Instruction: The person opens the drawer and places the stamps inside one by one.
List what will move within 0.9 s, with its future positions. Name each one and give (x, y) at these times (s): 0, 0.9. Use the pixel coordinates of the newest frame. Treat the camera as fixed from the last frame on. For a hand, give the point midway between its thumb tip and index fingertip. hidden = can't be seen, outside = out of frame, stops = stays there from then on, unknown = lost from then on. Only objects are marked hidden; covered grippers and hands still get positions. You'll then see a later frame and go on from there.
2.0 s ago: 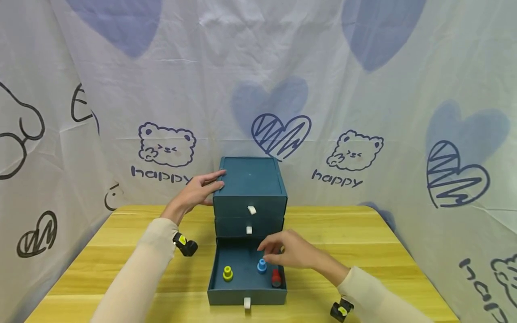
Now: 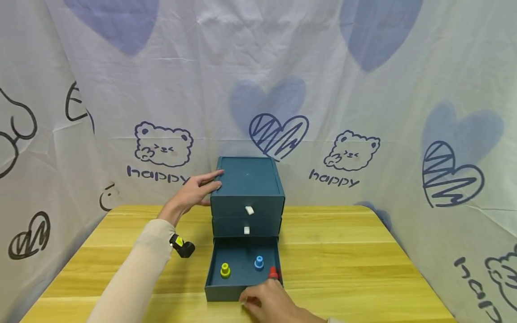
teal drawer with white pull tab: (244, 275) (246, 257)
right hand: (241, 297) (244, 267)

